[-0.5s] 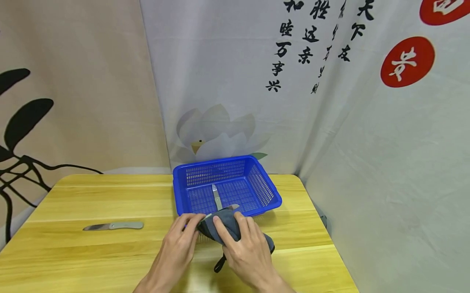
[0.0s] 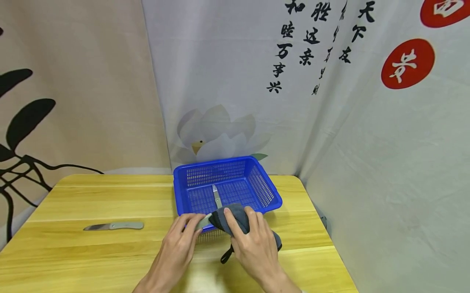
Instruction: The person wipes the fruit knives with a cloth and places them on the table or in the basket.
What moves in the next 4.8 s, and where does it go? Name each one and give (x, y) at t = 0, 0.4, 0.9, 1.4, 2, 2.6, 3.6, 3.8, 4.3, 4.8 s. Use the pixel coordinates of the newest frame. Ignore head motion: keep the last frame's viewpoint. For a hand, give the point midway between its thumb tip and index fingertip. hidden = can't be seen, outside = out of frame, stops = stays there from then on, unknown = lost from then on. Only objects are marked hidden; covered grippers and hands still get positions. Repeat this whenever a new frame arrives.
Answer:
dark grey cloth: (236, 221) (246, 212) (256, 209) (229, 223) (244, 213) (274, 212) (275, 218) (275, 221) stops
fruit knife with pale green handle: (207, 220) (210, 217) (207, 215) (204, 220) (211, 216) (203, 194) (205, 205) stops
left hand: (199, 223) (197, 221) (194, 219) (200, 217) (200, 219) (191, 200) (150, 213) (140, 217) (128, 223) (121, 224)
right hand: (226, 220) (238, 211) (248, 209) (220, 222) (235, 212) (265, 211) (266, 218) (266, 220) stops

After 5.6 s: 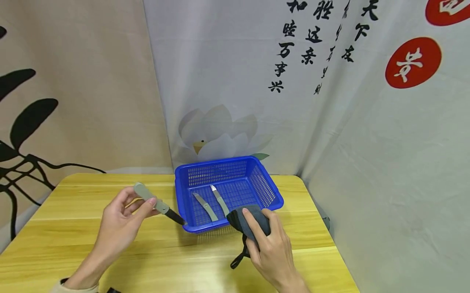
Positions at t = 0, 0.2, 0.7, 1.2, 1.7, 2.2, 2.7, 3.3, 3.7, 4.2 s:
dark grey cloth: (252, 222) (237, 226) (226, 227) (235, 221) (233, 225) (242, 215) (252, 205) (226, 229) (231, 224) (247, 207)
fruit knife with pale green handle: (161, 206) (174, 208) (189, 214) (203, 223) (210, 239) (216, 234) (213, 232) (209, 233) (207, 240) (214, 234)
left hand: (150, 198) (161, 200) (180, 209) (194, 219) (209, 237) (209, 238) (207, 236) (208, 237) (207, 239) (209, 241)
right hand: (243, 223) (229, 226) (215, 226) (224, 220) (222, 226) (229, 214) (244, 205) (215, 230) (218, 222) (235, 206)

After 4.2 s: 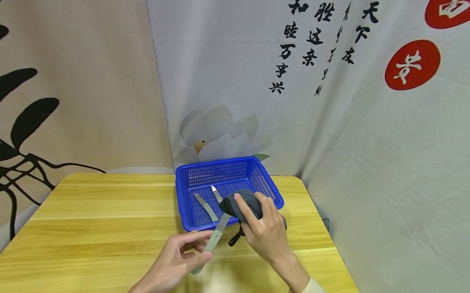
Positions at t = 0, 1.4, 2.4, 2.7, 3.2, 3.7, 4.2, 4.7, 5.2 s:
dark grey cloth: (248, 208) (243, 214) (229, 232) (233, 226) (251, 209) (263, 208) (241, 220) (224, 228) (235, 223)
fruit knife with pale green handle: (217, 234) (217, 234) (212, 233) (210, 240) (218, 232) (199, 222) (206, 216) (198, 227) (204, 224)
left hand: (210, 241) (210, 239) (210, 237) (209, 238) (210, 242) (194, 225) (192, 222) (193, 225) (195, 225)
right hand: (236, 207) (232, 215) (220, 233) (223, 226) (241, 207) (254, 207) (231, 220) (216, 227) (225, 220)

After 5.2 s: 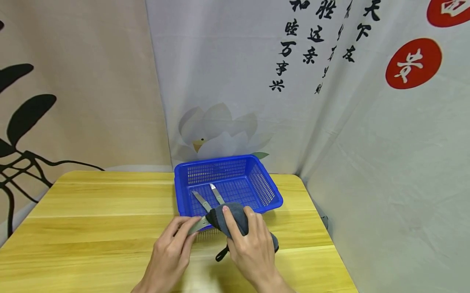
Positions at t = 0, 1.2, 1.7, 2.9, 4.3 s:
dark grey cloth: (234, 221) (228, 227) (231, 222) (227, 230) (230, 230)
fruit knife with pale green handle: (203, 222) (202, 229) (202, 231) stops
left hand: (194, 223) (200, 227) (202, 228) (205, 229) (207, 229)
right hand: (225, 219) (217, 226) (221, 220) (218, 231) (223, 228)

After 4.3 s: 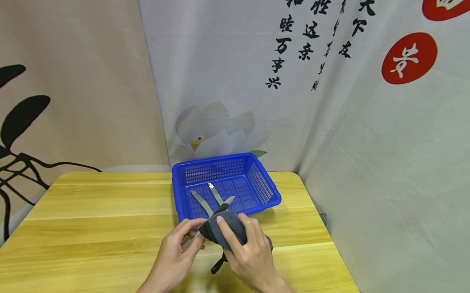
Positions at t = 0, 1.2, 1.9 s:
dark grey cloth: (228, 229) (257, 210) (287, 213)
fruit knife with pale green handle: (201, 232) (216, 227) (223, 189)
left hand: (204, 228) (210, 230) (220, 193)
right hand: (220, 227) (249, 209) (278, 212)

